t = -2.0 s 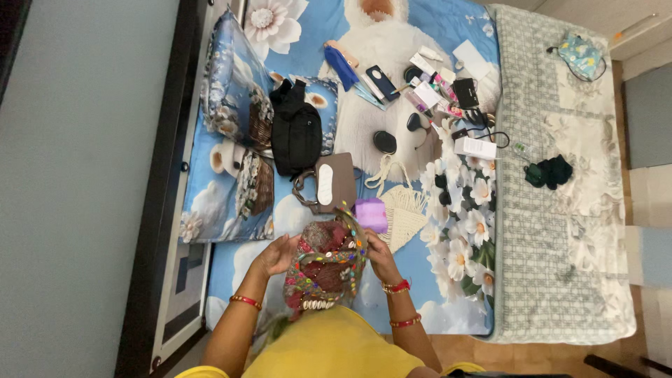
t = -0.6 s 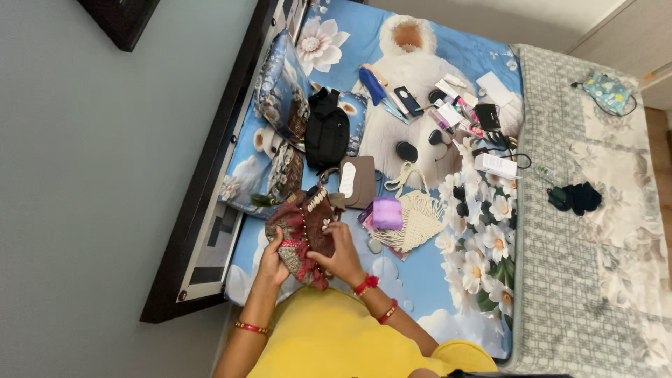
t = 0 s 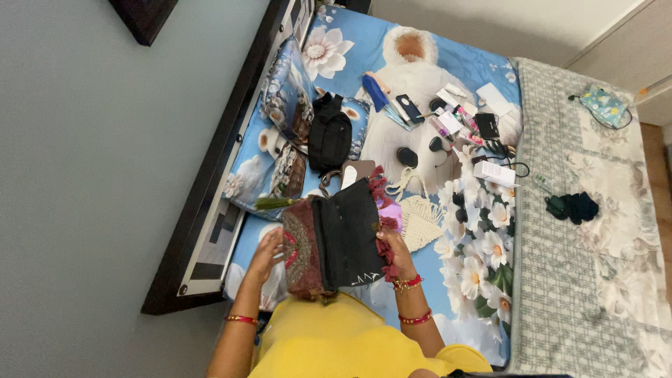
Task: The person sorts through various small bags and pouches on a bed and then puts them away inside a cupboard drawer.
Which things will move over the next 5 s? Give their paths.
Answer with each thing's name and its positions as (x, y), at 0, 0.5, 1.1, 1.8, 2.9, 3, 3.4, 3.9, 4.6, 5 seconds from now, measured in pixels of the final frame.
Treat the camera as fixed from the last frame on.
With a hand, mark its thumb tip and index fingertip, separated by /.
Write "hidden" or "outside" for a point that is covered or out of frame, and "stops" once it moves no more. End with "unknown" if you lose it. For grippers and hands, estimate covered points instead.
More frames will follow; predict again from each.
maroon embroidered bag with shells and tassels: (328, 244) (341, 239) (344, 240) (353, 230) (321, 237) (322, 237) (322, 246) (319, 222) (334, 196) (334, 196)
black waist bag: (330, 139) (330, 139) (330, 139) (330, 139) (330, 139) (330, 139) (330, 139) (330, 139) (316, 128) (313, 178)
left hand: (279, 233)/(281, 228) (308, 243)/(303, 231) (310, 236)/(309, 245) (314, 239)/(334, 241) (331, 240)/(334, 239) (330, 240)/(334, 239) (323, 247)/(327, 249) (307, 243)/(310, 242) (296, 208)/(291, 203) (301, 202)/(305, 204)
right hand: (382, 234)/(377, 233) (394, 235)/(388, 231) (392, 236)/(387, 238) (398, 224)/(393, 224) (339, 244)/(338, 237) (336, 245)/(337, 237) (327, 244)/(330, 231) (332, 208)/(330, 207) (318, 155)/(325, 145) (316, 205)/(316, 192)

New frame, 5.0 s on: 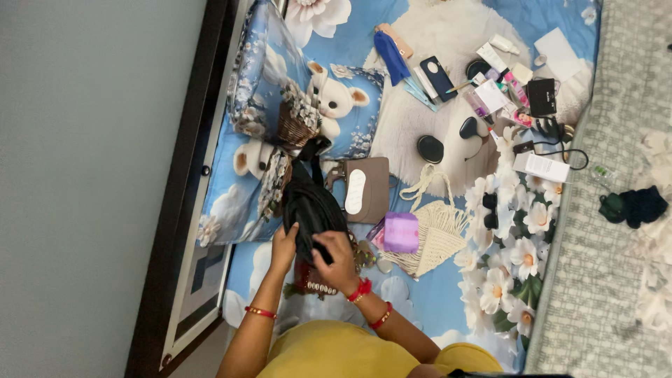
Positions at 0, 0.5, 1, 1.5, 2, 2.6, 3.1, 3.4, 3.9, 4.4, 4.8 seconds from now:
black waist bag: (313, 218) (318, 236) (316, 247) (316, 249) (315, 262) (310, 256) (318, 264) (316, 260) (311, 273) (315, 281) (333, 254)
left hand: (296, 224)/(300, 223) (313, 253)/(309, 247) (293, 251)/(302, 250) (283, 252)/(283, 248) (297, 259)/(300, 260) (291, 266)/(307, 255) (306, 268)/(299, 253) (304, 262)/(300, 256) (320, 264)/(314, 254) (319, 274)/(321, 268) (321, 305)/(323, 300)
right hand: (316, 252)/(316, 236) (314, 262)/(319, 247) (314, 279)/(321, 275) (358, 248)/(356, 253) (298, 293)/(297, 286) (325, 250)/(319, 241) (363, 249)/(333, 245) (325, 268)/(329, 248) (326, 259)/(320, 257) (328, 263)/(323, 259) (358, 232)/(356, 226)

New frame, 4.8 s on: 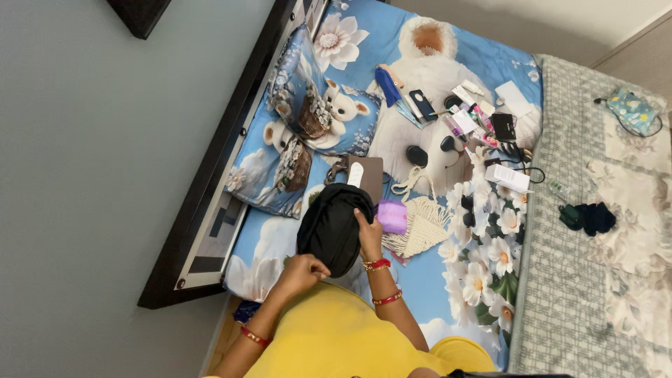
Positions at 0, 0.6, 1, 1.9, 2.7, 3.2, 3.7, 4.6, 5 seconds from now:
black waist bag: (334, 229) (321, 234) (325, 234) (316, 237) (306, 216) (324, 204) (364, 210) (367, 258) (324, 264)
left hand: (324, 276)/(326, 272) (301, 228)/(293, 230) (304, 229)/(296, 231) (299, 226)/(291, 209) (315, 231)/(323, 224) (312, 212)/(320, 206) (307, 227)/(316, 223) (301, 172)/(305, 175) (332, 167)/(333, 169)
right hand: (357, 211)/(355, 209) (331, 232)/(343, 206) (335, 230)/(344, 206) (329, 225)/(330, 209) (310, 253)/(315, 243) (325, 232)/(333, 224) (377, 210)/(384, 210) (380, 253)/(390, 249) (333, 270)/(332, 258)

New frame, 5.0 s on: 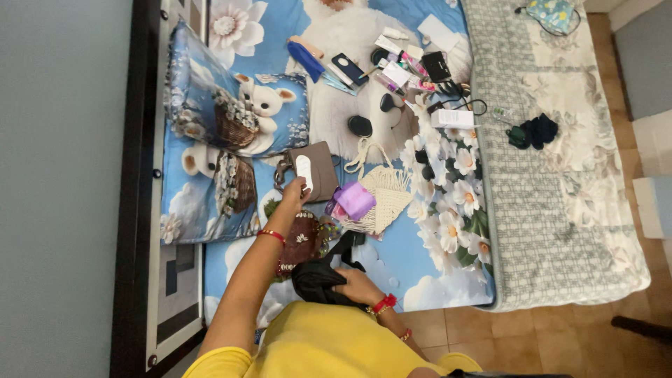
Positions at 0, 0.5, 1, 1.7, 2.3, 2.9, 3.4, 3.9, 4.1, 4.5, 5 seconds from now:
black waist bag: (323, 283) (328, 275) (317, 253) (300, 273) (292, 270) (280, 271) (293, 281) (290, 301) (287, 296) (290, 297) (253, 288)
left hand: (305, 173)/(307, 173) (324, 170)/(328, 170) (274, 243)/(300, 237) (281, 265)/(290, 258) (270, 280)/(289, 269) (282, 284)/(269, 264) (283, 298)/(291, 290) (269, 305)/(278, 300) (269, 305)/(279, 299) (265, 305)/(275, 298) (192, 307)/(185, 303)
right hand: (335, 288)/(330, 274) (337, 281)/(336, 269) (336, 242)/(333, 232) (314, 297)/(321, 280) (312, 267)/(315, 265) (305, 252)/(307, 249) (309, 249)/(311, 247) (386, 244)/(367, 232) (399, 274)/(378, 259) (367, 242)/(355, 223) (306, 250)/(278, 269)

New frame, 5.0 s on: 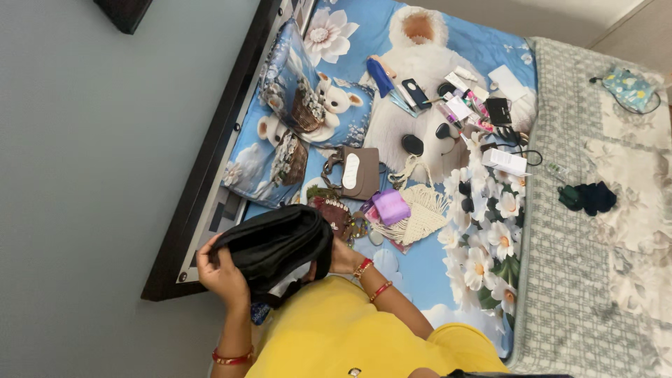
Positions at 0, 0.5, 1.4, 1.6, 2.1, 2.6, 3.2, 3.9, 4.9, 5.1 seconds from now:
maroon embroidered bag with shells and tassels: (334, 218) (334, 218) (334, 218) (334, 218) (334, 218) (334, 218) (334, 218) (329, 201) (329, 222) (329, 222)
black waist bag: (275, 247) (299, 245) (293, 239) (275, 225) (258, 212) (330, 234) (313, 230) (287, 231) (290, 240) (291, 240)
taupe handbag: (359, 172) (359, 172) (359, 172) (359, 172) (359, 172) (359, 172) (359, 172) (359, 172) (366, 154) (357, 166)
left hand: (224, 241)/(220, 236) (261, 245)/(258, 238) (270, 240)/(280, 231) (246, 219)/(256, 209) (231, 220)/(232, 205) (321, 233)/(316, 217) (303, 225)/(308, 222) (275, 223)/(282, 223) (279, 231)/(286, 232) (280, 232)/(286, 234)
right hand: (327, 229)/(299, 243) (315, 262)/(300, 258) (316, 235)/(294, 242) (316, 260)/(290, 283) (332, 277)/(335, 267) (355, 259)/(350, 256) (328, 220)/(319, 220) (337, 194)/(353, 184) (377, 165)/(363, 169) (371, 184)/(357, 187)

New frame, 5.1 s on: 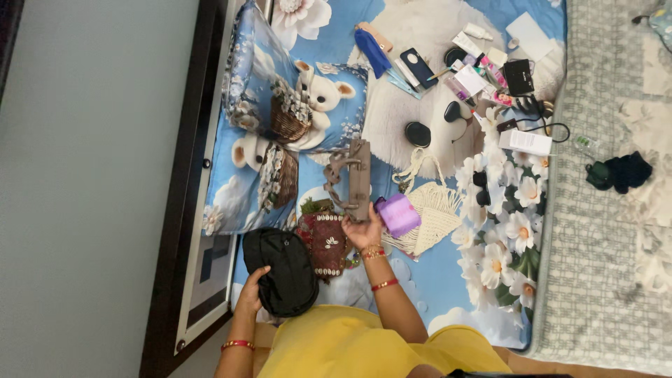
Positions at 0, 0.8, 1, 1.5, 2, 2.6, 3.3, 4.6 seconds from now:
maroon embroidered bag with shells and tassels: (326, 245) (333, 245) (335, 246) (332, 287) (379, 326) outside outside outside
black waist bag: (281, 272) (306, 268) (309, 271) (300, 321) (327, 326) outside outside outside
taupe handbag: (358, 181) (429, 314) (429, 323) (419, 321) (388, 336) outside outside outside
left hand: (269, 264)/(275, 262) (301, 259)/(286, 247) (306, 257)/(284, 250) (293, 317)/(298, 302) (332, 341)/(342, 333) outside outside outside
right hand: (374, 203)/(358, 203) (438, 362)/(425, 349) outside/(426, 365) outside/(413, 370) outside outside outside outside

